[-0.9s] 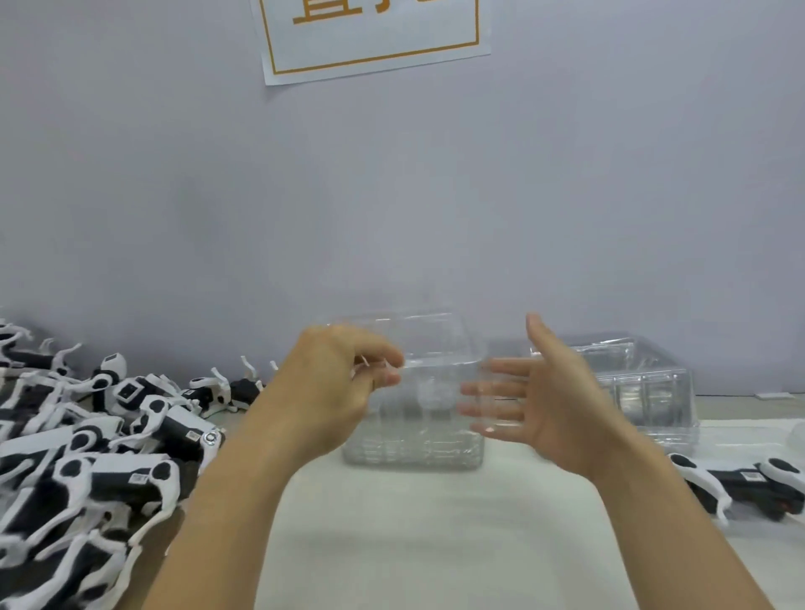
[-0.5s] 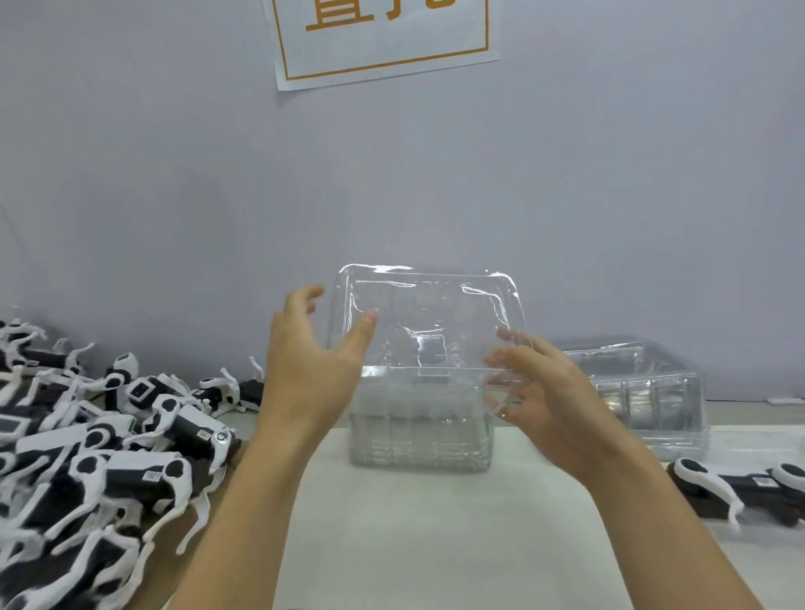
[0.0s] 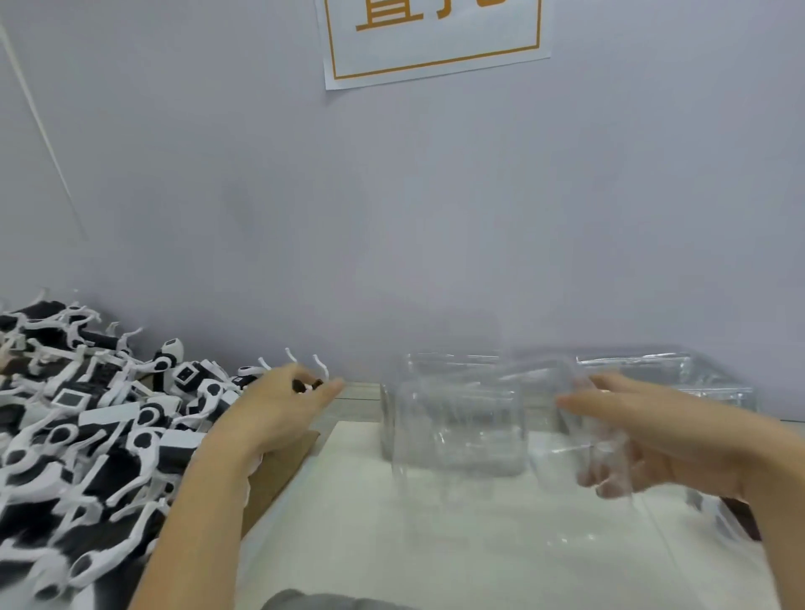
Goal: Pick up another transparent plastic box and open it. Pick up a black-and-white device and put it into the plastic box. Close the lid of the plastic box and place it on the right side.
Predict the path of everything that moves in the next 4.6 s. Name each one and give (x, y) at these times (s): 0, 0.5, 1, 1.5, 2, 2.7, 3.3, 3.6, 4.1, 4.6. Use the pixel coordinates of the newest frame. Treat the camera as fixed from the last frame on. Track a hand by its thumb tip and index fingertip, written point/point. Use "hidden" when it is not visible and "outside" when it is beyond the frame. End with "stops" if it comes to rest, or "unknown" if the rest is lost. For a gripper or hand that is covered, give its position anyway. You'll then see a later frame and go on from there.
clear plastic tray box: (516, 447) (489, 526) (489, 526) (489, 526) (489, 526) (489, 526) (495, 523) (497, 529) (528, 456) (493, 360)
black-and-white robot dog toy: hidden (228, 412) (298, 356) (545, 366) (508, 385) (463, 467) (492, 486) (493, 490) (515, 449) (502, 353)
left hand: (351, 375)/(327, 390) (255, 446)/(250, 438) (291, 319)/(319, 285) (506, 336)/(529, 308) (443, 327)/(450, 344) (417, 436)/(423, 438) (413, 437)/(419, 440) (451, 443)/(444, 417) (532, 518)/(520, 420) (521, 435)/(500, 344)
right hand: (554, 416)/(554, 407) (527, 476)/(560, 458) (489, 349)/(483, 379) (539, 344)/(509, 349) (479, 384)/(496, 376) (468, 482)/(454, 446) (434, 460)/(422, 466) (501, 403)/(490, 403) (581, 349)/(565, 335) (537, 336)/(553, 285)

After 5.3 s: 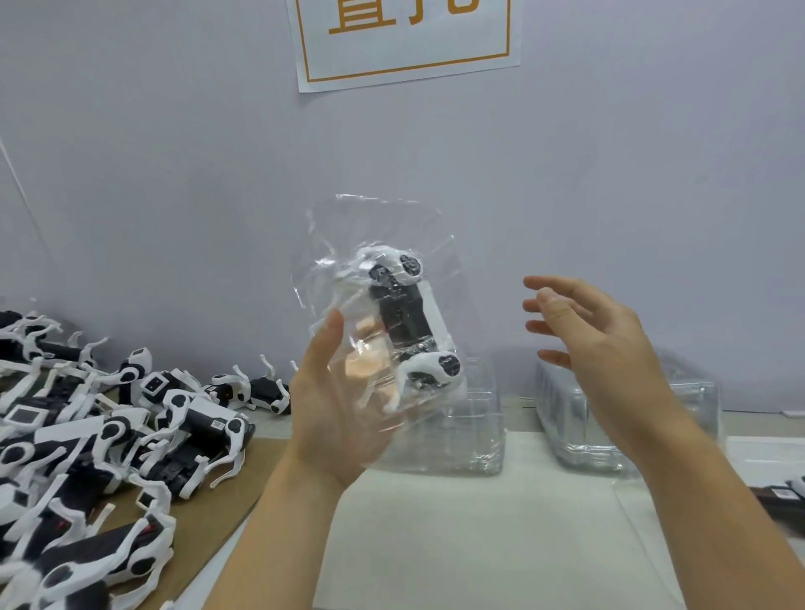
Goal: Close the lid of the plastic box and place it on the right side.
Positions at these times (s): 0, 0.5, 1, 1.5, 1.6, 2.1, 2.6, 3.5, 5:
clear plastic tray box: (381, 314) (426, 436) (571, 527) (571, 527) (571, 527) (571, 527) (571, 527) (573, 518) (775, 414)
black-and-white robot dog toy: (405, 321) (439, 411) (587, 495) (587, 495) (587, 495) (587, 495) (587, 495) (580, 502) (776, 407)
left hand: (361, 310)/(405, 316) (436, 423)/(445, 398) (483, 435)/(460, 421) (400, 445)/(427, 451) (380, 427)/(401, 433) (405, 405)/(418, 406) (411, 412)/(424, 417) (456, 442)/(452, 462) (530, 442)/(541, 441)
right hand: (542, 293)/(524, 282) (576, 287)/(552, 279) (514, 343)/(498, 340) (394, 433)/(385, 419) (409, 437)/(409, 417) (479, 442)/(478, 446) (488, 449)/(493, 445) (536, 580)/(505, 414) (801, 419)/(741, 338)

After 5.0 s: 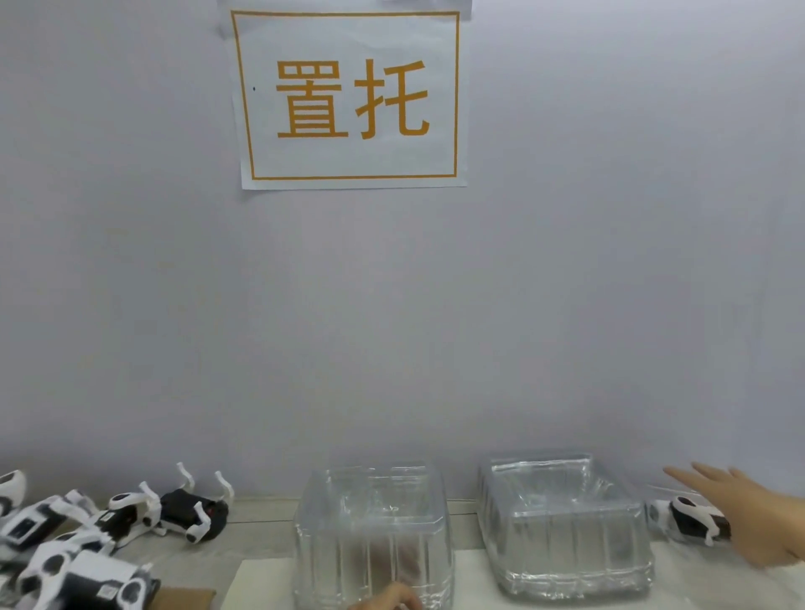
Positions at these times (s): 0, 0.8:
left hand: (483, 568)/(495, 569) (321, 551)/(318, 527)
right hand: (725, 534)/(668, 445) outside

